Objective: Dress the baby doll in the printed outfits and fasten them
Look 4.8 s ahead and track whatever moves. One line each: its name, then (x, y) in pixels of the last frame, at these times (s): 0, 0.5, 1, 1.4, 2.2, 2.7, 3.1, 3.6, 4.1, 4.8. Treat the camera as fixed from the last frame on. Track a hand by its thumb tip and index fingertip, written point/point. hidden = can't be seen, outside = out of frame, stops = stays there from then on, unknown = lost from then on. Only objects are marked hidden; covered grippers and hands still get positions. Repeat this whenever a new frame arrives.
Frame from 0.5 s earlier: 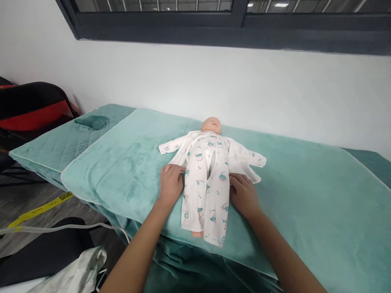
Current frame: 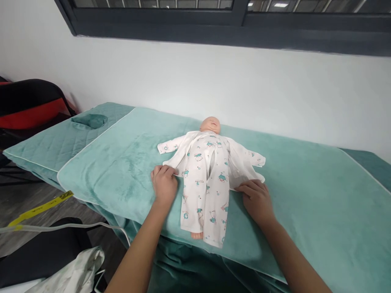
white printed baby shirt: (210, 149) (210, 149) (207, 148) (204, 153) (205, 157) (207, 158) (210, 157) (210, 160) (210, 156) (210, 156)
left hand: (170, 176)/(177, 177) (172, 162)/(168, 161) (169, 163)/(168, 162) (164, 161)/(164, 160) (187, 160)/(190, 158) (205, 174)/(211, 171) (208, 173)/(212, 174) (211, 129)/(214, 132) stops
right hand: (246, 193)/(235, 193) (257, 178)/(260, 178) (216, 165)/(222, 167) (201, 140)/(198, 139) (200, 136)/(198, 135) (195, 141)/(195, 138) (217, 135)/(215, 131) (210, 135)/(215, 137) (215, 128)/(214, 131) (217, 130)/(216, 131)

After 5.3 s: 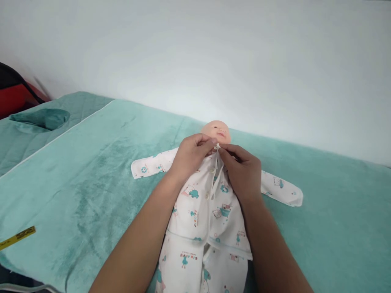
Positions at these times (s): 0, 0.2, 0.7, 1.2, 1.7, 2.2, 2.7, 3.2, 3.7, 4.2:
left hand: (219, 140)/(216, 148) (219, 142)/(216, 145) (216, 146)/(217, 146) (213, 147)/(214, 140) (212, 152)/(213, 141) (212, 152)/(214, 142) (215, 150)/(213, 140) (216, 154)/(213, 145) (215, 146)/(215, 144) (215, 145)/(214, 144)
right hand: (222, 151)/(218, 147) (220, 153)/(213, 150) (217, 156)/(206, 159) (216, 157)/(215, 151) (217, 155)/(219, 151) (218, 153)/(220, 149) (218, 154)/(216, 155) (219, 150)/(218, 152) stops

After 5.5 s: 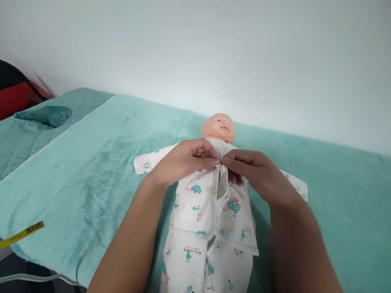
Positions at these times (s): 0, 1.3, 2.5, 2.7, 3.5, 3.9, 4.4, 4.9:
left hand: (221, 163)/(217, 164) (214, 165)/(217, 159) (216, 165)/(213, 157) (217, 164)/(213, 157) (215, 203)/(211, 198) (214, 198)/(208, 198) (218, 198)/(213, 190) (219, 200)/(218, 189)
right hand: (222, 159)/(231, 178) (212, 172)/(219, 165) (217, 166)/(222, 162) (218, 166)/(222, 162) (225, 203)/(243, 214) (216, 201)/(228, 213) (215, 200)/(223, 214) (220, 198)/(218, 206)

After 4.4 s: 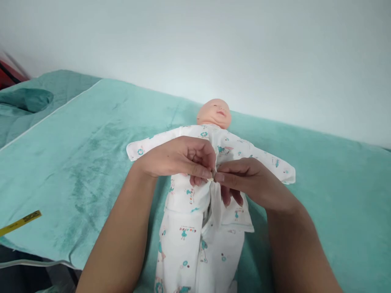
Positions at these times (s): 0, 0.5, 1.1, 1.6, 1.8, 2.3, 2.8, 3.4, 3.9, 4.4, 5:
left hand: (214, 178)/(210, 170) (216, 179)/(214, 170) (210, 176)/(211, 168) (206, 178)/(206, 168) (208, 176)/(207, 167) (212, 176)/(208, 169) (210, 173)/(212, 166) (208, 175)/(213, 166) (212, 167)/(213, 163) (210, 169)/(202, 163) (171, 155)/(168, 166)
right hand: (212, 180)/(219, 194) (217, 178)/(214, 186) (207, 183)/(216, 182) (210, 180)/(218, 176) (211, 180)/(218, 177) (213, 179)/(219, 175) (215, 174)/(219, 173) (215, 179)/(219, 177) (215, 182)/(217, 178) (226, 170)/(230, 172) (251, 175)/(250, 161)

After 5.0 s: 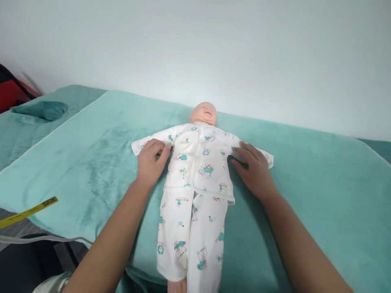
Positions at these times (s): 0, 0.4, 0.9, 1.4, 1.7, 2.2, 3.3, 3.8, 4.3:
white printed baby pants: (191, 238) (191, 238) (191, 238) (191, 238) (191, 238) (191, 238) (191, 224) (191, 235) (190, 230)
left hand: (168, 146)/(166, 156) (138, 154)/(137, 142) (126, 139)/(130, 132) (129, 147)/(134, 133) (151, 146)/(151, 132) (148, 142)/(150, 137) outside/(175, 266) outside outside
right hand: (235, 160)/(234, 150) (264, 163)/(268, 160) (274, 149)/(278, 150) (261, 157)/(260, 149) (212, 143)/(209, 134) (200, 138)/(195, 132) outside/(203, 288) outside outside

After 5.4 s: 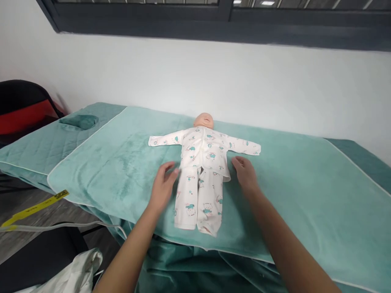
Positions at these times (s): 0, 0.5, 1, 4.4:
baby doll: (204, 122) (208, 115) (209, 113) (219, 112)
white printed baby shirt: (204, 150) (207, 141) (207, 136) (215, 137)
white printed baby pants: (199, 199) (203, 187) (204, 177) (195, 174)
cream baby garment: (71, 274) hidden hidden (211, 186)
left hand: (177, 171)/(176, 166) (201, 143)/(194, 136) (190, 139)/(190, 140) (225, 197)/(206, 173)
right hand: (235, 163)/(235, 163) (222, 142)/(224, 139) (224, 145)/(225, 138) (221, 182)/(218, 164)

